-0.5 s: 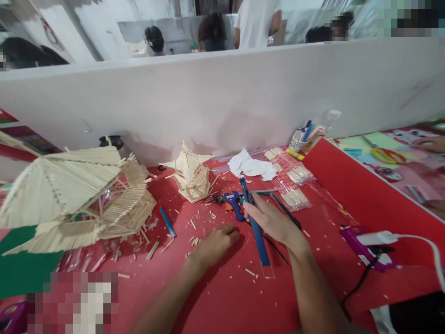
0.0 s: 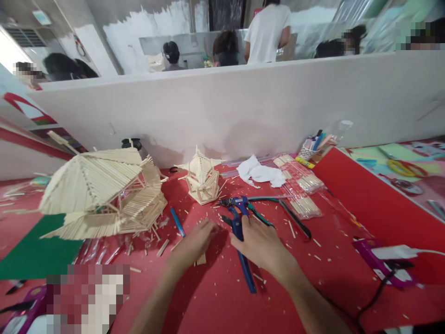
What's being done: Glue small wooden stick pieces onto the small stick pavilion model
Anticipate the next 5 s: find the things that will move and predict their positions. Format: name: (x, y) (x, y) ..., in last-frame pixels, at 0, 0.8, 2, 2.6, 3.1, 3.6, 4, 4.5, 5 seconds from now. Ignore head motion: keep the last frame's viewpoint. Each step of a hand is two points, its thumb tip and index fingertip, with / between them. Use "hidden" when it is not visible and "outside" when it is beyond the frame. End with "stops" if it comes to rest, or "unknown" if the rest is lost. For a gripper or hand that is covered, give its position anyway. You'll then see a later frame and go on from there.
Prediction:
blue pipe cutter: (238, 234) (228, 244) stops
short wooden stick piece: hidden (198, 202) (192, 188) (189, 186) (191, 184) (191, 184) (191, 184) (189, 186) (201, 201)
left hand: (216, 233)/(219, 235) (200, 206)/(194, 203) (194, 190)/(193, 188) (189, 189)/(188, 190) (188, 187)/(187, 183) (187, 187)/(188, 183) (186, 187)/(188, 183) (189, 191)/(187, 192) (202, 208)/(199, 206)
right hand: (235, 234)/(243, 226) (199, 204)/(199, 203) (208, 196)/(208, 197) (208, 196)/(208, 198) (208, 196)/(208, 197) (211, 196)/(211, 196) (213, 193)/(212, 193) (209, 198)/(209, 200) (203, 202)/(201, 203)

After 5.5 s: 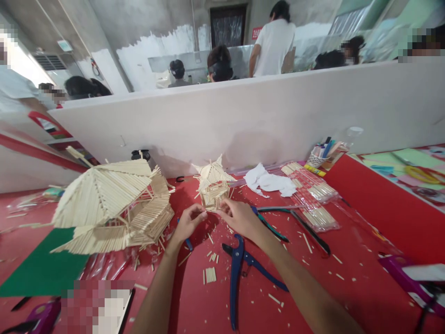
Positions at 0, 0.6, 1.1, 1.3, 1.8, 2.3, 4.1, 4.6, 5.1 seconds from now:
blue hot glue gun: (253, 211) (248, 214) (250, 210) (247, 214) (241, 217) (241, 218) (241, 218) (240, 221) (239, 223)
short wooden stick piece: (211, 211) (203, 216) (210, 219) stops
left hand: (208, 213)/(205, 215) (204, 218)/(203, 219) (208, 218)/(206, 219) (210, 218)/(208, 221) (213, 220)/(211, 222) (214, 221)/(211, 224) (212, 220)/(212, 223) (208, 218)/(207, 219) (210, 218)/(208, 218)
right hand: (219, 212)/(219, 211) (253, 227)/(253, 226) (248, 217)/(253, 233) (243, 219)/(250, 238) (238, 222)/(240, 232) (237, 223)/(238, 232) (237, 222)/(239, 234) (235, 228)/(234, 230) (234, 229)/(233, 231)

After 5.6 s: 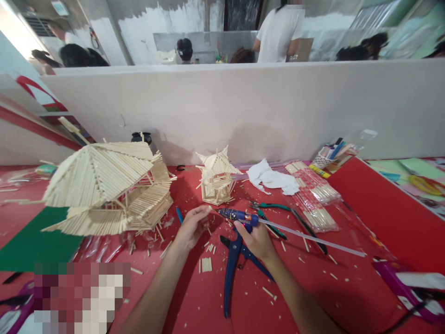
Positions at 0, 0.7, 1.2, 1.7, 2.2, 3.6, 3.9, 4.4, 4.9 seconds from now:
blue hot glue gun: (241, 217) (241, 217) (240, 217) (251, 207) (249, 207) (242, 216) stops
short wooden stick piece: (213, 212) (213, 212) (211, 214) (213, 212) (215, 213) (198, 190) (198, 187) (193, 183) (193, 182)
left hand: (212, 210)/(208, 210) (211, 209)/(208, 211) (211, 209)/(208, 210) (210, 209)/(208, 208) (213, 210)/(210, 211) (201, 191)/(199, 192) (200, 191)/(199, 191) (194, 188)/(193, 187) (194, 183)/(193, 185)
right hand: (235, 222)/(233, 223) (234, 223)/(233, 225) (236, 221)/(237, 229) (247, 211)/(242, 226) (244, 210)/(243, 224) (245, 221)/(251, 225) (238, 189)/(238, 179) (226, 191)/(227, 175) (221, 194)/(222, 181)

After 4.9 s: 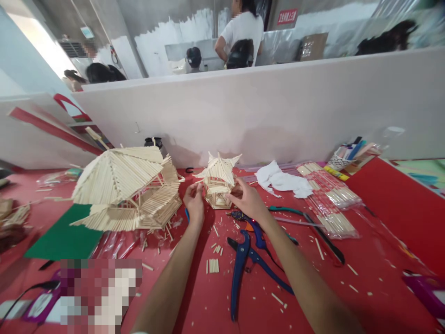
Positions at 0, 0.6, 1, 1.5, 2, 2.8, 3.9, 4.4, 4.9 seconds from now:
small stick pavilion model: (219, 182) (219, 182) (220, 182) (219, 182) (220, 182) (219, 182) (221, 181) (228, 180) (229, 180)
short wooden stick piece: (201, 184) (203, 184) (203, 183) (203, 183) (203, 183) (203, 184) (201, 184) (208, 190) (209, 189)
left hand: (201, 185)/(200, 187) (203, 185)/(202, 186) (203, 184)/(202, 185) (203, 184)/(203, 185) (203, 183)/(203, 185) (204, 185)/(203, 185) (202, 187)/(201, 186) (211, 195)/(211, 188) (213, 193)/(212, 187)
right hand: (227, 195)/(228, 183) (227, 195)/(228, 183) (227, 195)/(228, 183) (228, 195)/(228, 184) (228, 195)/(228, 183) (229, 194)/(228, 183) (230, 194)/(230, 184) (246, 185)/(243, 179) (246, 186)/(242, 179)

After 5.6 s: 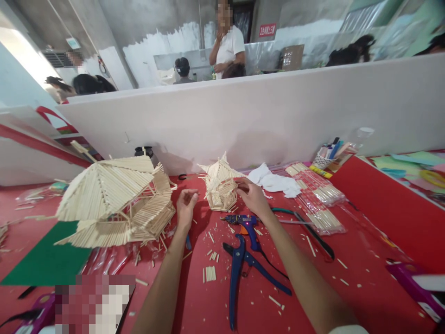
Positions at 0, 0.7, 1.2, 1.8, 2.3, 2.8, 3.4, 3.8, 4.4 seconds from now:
small stick pavilion model: (221, 185) (222, 183) (221, 184) (219, 184) (216, 185) (214, 186) (211, 184) (210, 188) (210, 188)
short wooden stick piece: (193, 192) (212, 236) (203, 195) (203, 195) hidden hidden hidden hidden hidden
left hand: (198, 195)/(195, 194) (213, 232)/(209, 234) (205, 201)/(206, 193) (205, 196)/(207, 195) (209, 204)/(209, 205) (210, 205)/(210, 206) (207, 204)/(207, 202) (203, 236)/(205, 236) (205, 252)/(207, 255)
right hand: (237, 190)/(234, 183) (237, 190)/(234, 183) (235, 190)/(233, 185) (235, 190)/(232, 184) (234, 190)/(229, 181) (228, 195)/(224, 182) (229, 200)/(224, 190) (233, 206)/(228, 203) (219, 270)/(232, 241)

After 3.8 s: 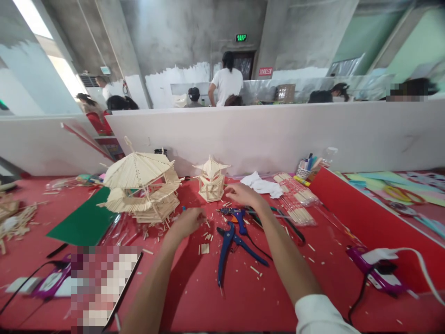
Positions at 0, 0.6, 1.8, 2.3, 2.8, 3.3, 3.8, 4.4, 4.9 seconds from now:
blue pipe cutter: (229, 239) (225, 242) (226, 208) (222, 207) (217, 208) (212, 210) stops
left hand: (201, 218)/(203, 219) (202, 233)/(203, 236) (206, 218)/(210, 217) (207, 215)/(209, 214) (204, 207)/(204, 209) (202, 204)/(203, 208) (203, 205)/(204, 212) stops
right hand: (227, 195)/(224, 193) (212, 240)/(225, 222) (223, 209)/(229, 192) (218, 209)/(215, 219) (215, 214)/(214, 221) (215, 216)/(216, 224) stops

